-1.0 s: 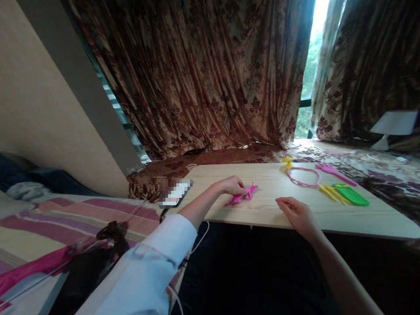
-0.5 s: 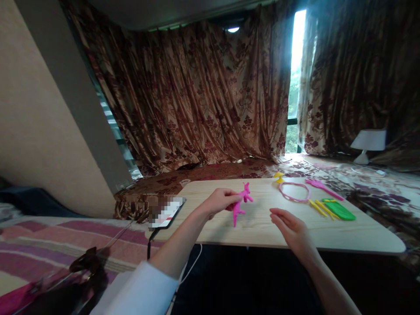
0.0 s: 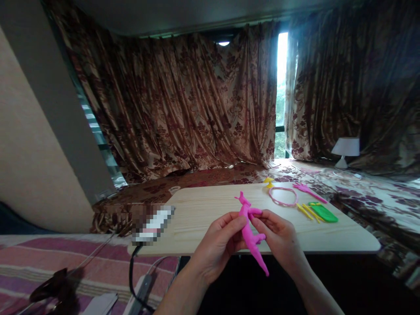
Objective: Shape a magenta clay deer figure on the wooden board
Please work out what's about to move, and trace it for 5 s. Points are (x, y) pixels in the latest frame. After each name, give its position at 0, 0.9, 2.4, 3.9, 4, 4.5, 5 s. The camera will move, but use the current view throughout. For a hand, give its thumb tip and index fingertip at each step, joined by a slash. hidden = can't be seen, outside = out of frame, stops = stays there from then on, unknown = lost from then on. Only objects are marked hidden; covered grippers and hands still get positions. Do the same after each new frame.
magenta clay deer figure: (249, 233) (262, 233) (231, 219) (232, 219) (230, 219) (232, 223) (235, 225)
left hand: (245, 218)/(250, 218) (246, 230)/(254, 215) (237, 226)/(242, 227) (238, 229)/(242, 227) (236, 229)/(240, 228) (235, 232)/(240, 229) (238, 236)/(243, 235)
right hand: (253, 221)/(249, 214) (254, 225)/(250, 218) (261, 235)/(250, 215) (246, 236)/(237, 231) (248, 235)/(239, 225) (250, 237)/(243, 224) (251, 241)/(244, 227)

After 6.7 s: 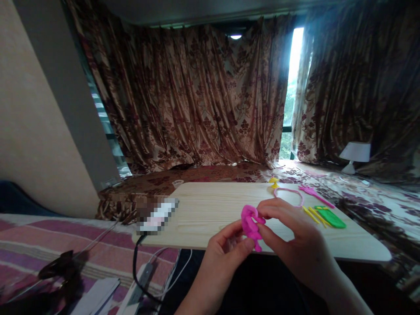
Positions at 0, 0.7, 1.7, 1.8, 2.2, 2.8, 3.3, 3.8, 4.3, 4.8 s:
magenta clay deer figure: (250, 224) (252, 237) (247, 224) (248, 224) (248, 223) (251, 239) (250, 253) (250, 255) (252, 258) (250, 242)
left hand: (255, 238)/(255, 220) (247, 234)/(250, 219) (246, 230)/(244, 225) (247, 230)/(245, 226) (247, 230)/(245, 227) (249, 234)/(250, 227) (251, 239)/(253, 232) (251, 240)/(254, 231) (253, 243)/(255, 229) (250, 238)/(251, 228)
right hand: (260, 224)/(256, 219) (257, 229)/(251, 220) (254, 228)/(253, 220) (254, 227)/(253, 221) (255, 228)/(252, 223) (262, 228)/(257, 228) (264, 234)/(258, 231) (262, 236)/(258, 227) (262, 237)/(257, 231) (268, 241)/(265, 219)

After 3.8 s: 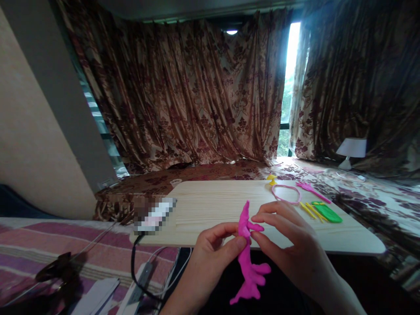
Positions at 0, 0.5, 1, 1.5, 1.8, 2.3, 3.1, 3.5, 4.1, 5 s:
magenta clay deer figure: (245, 253) (247, 255) (245, 240) (244, 232) (245, 229) (245, 255) (242, 258) (243, 260) (243, 262) (248, 242)
left hand: (245, 238)/(249, 229) (247, 241)/(250, 227) (245, 236)/(246, 226) (243, 234)/(241, 227) (245, 235)/(244, 229) (246, 240)/(251, 228) (246, 242)/(253, 239) (246, 243)/(255, 244) (246, 245)/(255, 244) (248, 239)/(248, 230)
right hand: (257, 234)/(253, 224) (256, 235)/(252, 229) (262, 239)/(259, 217) (252, 237)/(250, 228) (252, 229)/(248, 227) (257, 235)/(250, 228) (261, 239)/(256, 227) (265, 234)/(260, 235) (265, 239)/(256, 233) (269, 238)/(264, 219)

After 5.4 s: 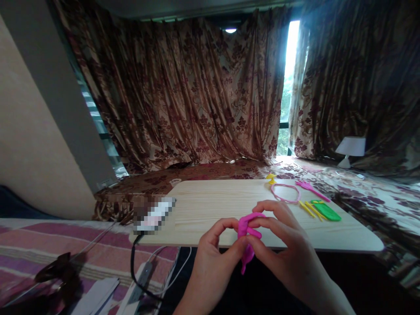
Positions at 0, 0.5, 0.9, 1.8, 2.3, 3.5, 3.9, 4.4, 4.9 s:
magenta clay deer figure: (246, 233) (249, 240) (250, 243) (250, 209) (249, 212) (239, 208) (245, 211) (243, 216) (245, 216)
left hand: (248, 238)/(246, 230) (246, 235)/(248, 232) (251, 239)/(254, 227) (248, 207)/(247, 201) (249, 209)/(250, 203) (228, 215)/(232, 220) (221, 212)/(232, 220) (227, 216)/(234, 222) (223, 214)/(235, 219)
right hand: (253, 236)/(249, 230) (267, 226)/(261, 218) (261, 229)/(254, 229) (274, 214)/(268, 212) (266, 213)/(261, 211) (243, 213)/(241, 207) (249, 214)/(243, 211) (248, 219)/(242, 216) (248, 217)/(241, 213)

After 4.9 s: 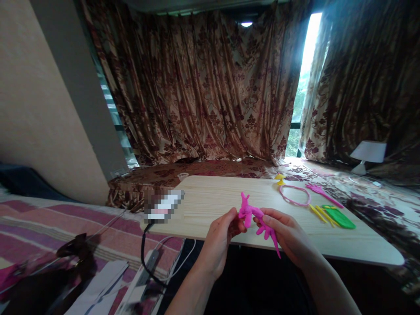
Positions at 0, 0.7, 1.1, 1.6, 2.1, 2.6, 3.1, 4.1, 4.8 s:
magenta clay deer figure: (257, 214) (258, 213) (255, 211) (255, 212) (255, 211) (249, 229) (246, 234) (240, 241) (246, 242)
left hand: (235, 210)/(247, 216) (232, 208)/(245, 218) (247, 219)/(251, 218) (245, 221)/(249, 220) (246, 221)/(243, 217) (244, 217)/(247, 220) (249, 219)/(256, 225) (242, 214)/(252, 219) (246, 217)/(258, 224)
right hand: (262, 216)/(253, 211) (262, 216)/(254, 211) (260, 216)/(255, 211) (259, 217)/(256, 213) (258, 216)/(256, 212) (265, 214)/(260, 209) (259, 222)/(253, 216) (257, 227)/(249, 220) (258, 227)/(251, 221)

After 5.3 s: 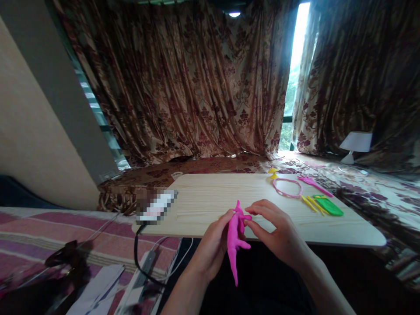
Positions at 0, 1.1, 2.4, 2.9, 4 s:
magenta clay deer figure: (232, 236) (236, 226) (245, 212) (248, 207) (244, 209)
left hand: (233, 212)/(247, 221) (230, 208)/(238, 209) (234, 212)/(237, 215) (225, 209)/(232, 212) (237, 222)/(240, 219)
right hand: (250, 221)/(243, 214) (253, 218)/(250, 210) (249, 215)/(246, 212) (255, 209)/(248, 208) (250, 205)/(249, 210)

